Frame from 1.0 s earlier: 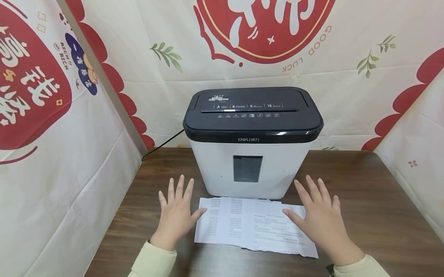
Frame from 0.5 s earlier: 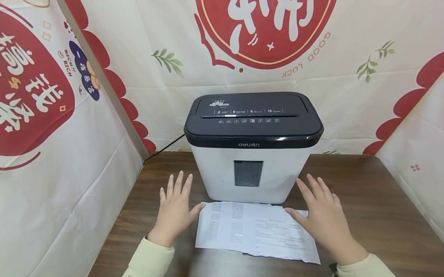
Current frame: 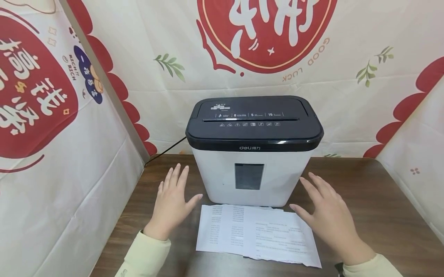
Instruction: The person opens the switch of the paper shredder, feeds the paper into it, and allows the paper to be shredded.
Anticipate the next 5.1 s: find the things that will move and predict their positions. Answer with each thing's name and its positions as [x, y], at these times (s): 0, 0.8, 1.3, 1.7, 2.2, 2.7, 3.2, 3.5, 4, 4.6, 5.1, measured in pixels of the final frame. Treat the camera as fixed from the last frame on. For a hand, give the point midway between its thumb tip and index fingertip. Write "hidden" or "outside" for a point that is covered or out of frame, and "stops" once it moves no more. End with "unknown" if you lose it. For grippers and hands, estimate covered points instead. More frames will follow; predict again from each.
left hand: [201, 182] [193, 165] [188, 149] [189, 135] [193, 121] [195, 111] [205, 106] [209, 103] [215, 99] [219, 101] [222, 106]
right hand: [304, 193] [308, 183] [313, 171] [319, 163] [319, 153] [316, 146] [309, 145] stops

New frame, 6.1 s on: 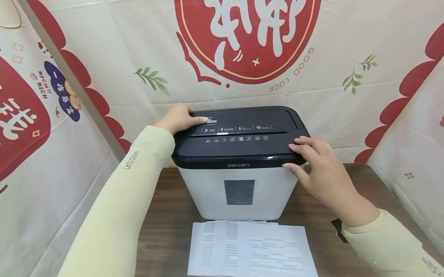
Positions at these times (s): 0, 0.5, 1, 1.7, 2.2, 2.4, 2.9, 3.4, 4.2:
left hand: [207, 122] [207, 123] [208, 123] [210, 123] [211, 123] [213, 122] [212, 120] [211, 118] [212, 111]
right hand: [296, 157] [295, 157] [294, 157] [296, 157] [295, 157] [295, 157] [295, 158] [296, 158] [303, 151]

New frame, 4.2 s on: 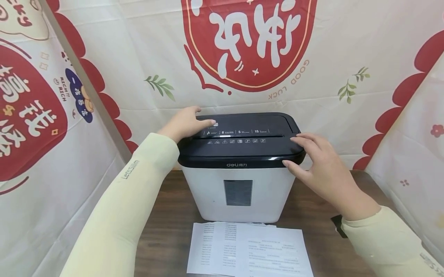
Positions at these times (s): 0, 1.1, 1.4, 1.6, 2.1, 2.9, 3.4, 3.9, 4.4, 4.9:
left hand: [214, 116] [191, 134] [185, 143] [183, 149] [176, 165] [181, 190] [195, 201] [209, 209] [221, 216] [229, 221]
right hand: [297, 152] [307, 156] [309, 160] [310, 162] [314, 171] [317, 186] [315, 195] [317, 201] [316, 207] [317, 213]

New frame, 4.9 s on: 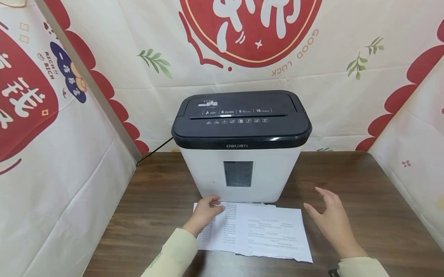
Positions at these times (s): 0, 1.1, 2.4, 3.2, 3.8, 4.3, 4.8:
left hand: [229, 204] [239, 208] [242, 212] [242, 211] [243, 211] [245, 214] [245, 214]
right hand: [319, 197] [313, 210] [310, 218] [307, 217] [307, 219] [307, 221] [306, 223]

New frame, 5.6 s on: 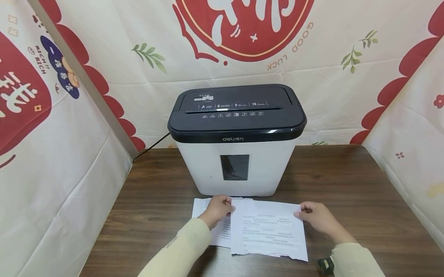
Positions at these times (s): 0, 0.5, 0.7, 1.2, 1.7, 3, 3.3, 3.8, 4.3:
torn printed paper sheet: [268, 229] [266, 226] [266, 224] [264, 222] [262, 220] [257, 209] [254, 204] [252, 197] [249, 192]
left hand: [241, 207] [237, 203] [237, 202] [233, 199] [229, 197] [220, 186] [215, 183] [209, 177] [206, 170]
right hand: [304, 214] [303, 212] [303, 211] [303, 208] [303, 205] [304, 193] [303, 187] [303, 182] [305, 175]

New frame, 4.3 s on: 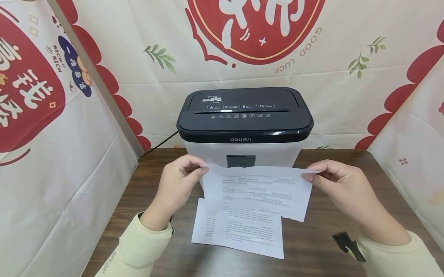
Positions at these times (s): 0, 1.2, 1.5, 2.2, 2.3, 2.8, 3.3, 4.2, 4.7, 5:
torn printed paper sheet: [256, 192] [254, 165] [253, 157] [251, 124] [252, 120] [247, 95] [242, 88] [243, 82] [240, 83] [241, 85]
left hand: [213, 169] [205, 143] [200, 135] [192, 104] [192, 99] [187, 80] [186, 72] [195, 68] [196, 70] [197, 71]
right hand: [311, 177] [317, 151] [319, 140] [325, 109] [327, 105] [319, 79] [308, 69] [299, 62] [295, 65] [296, 70]

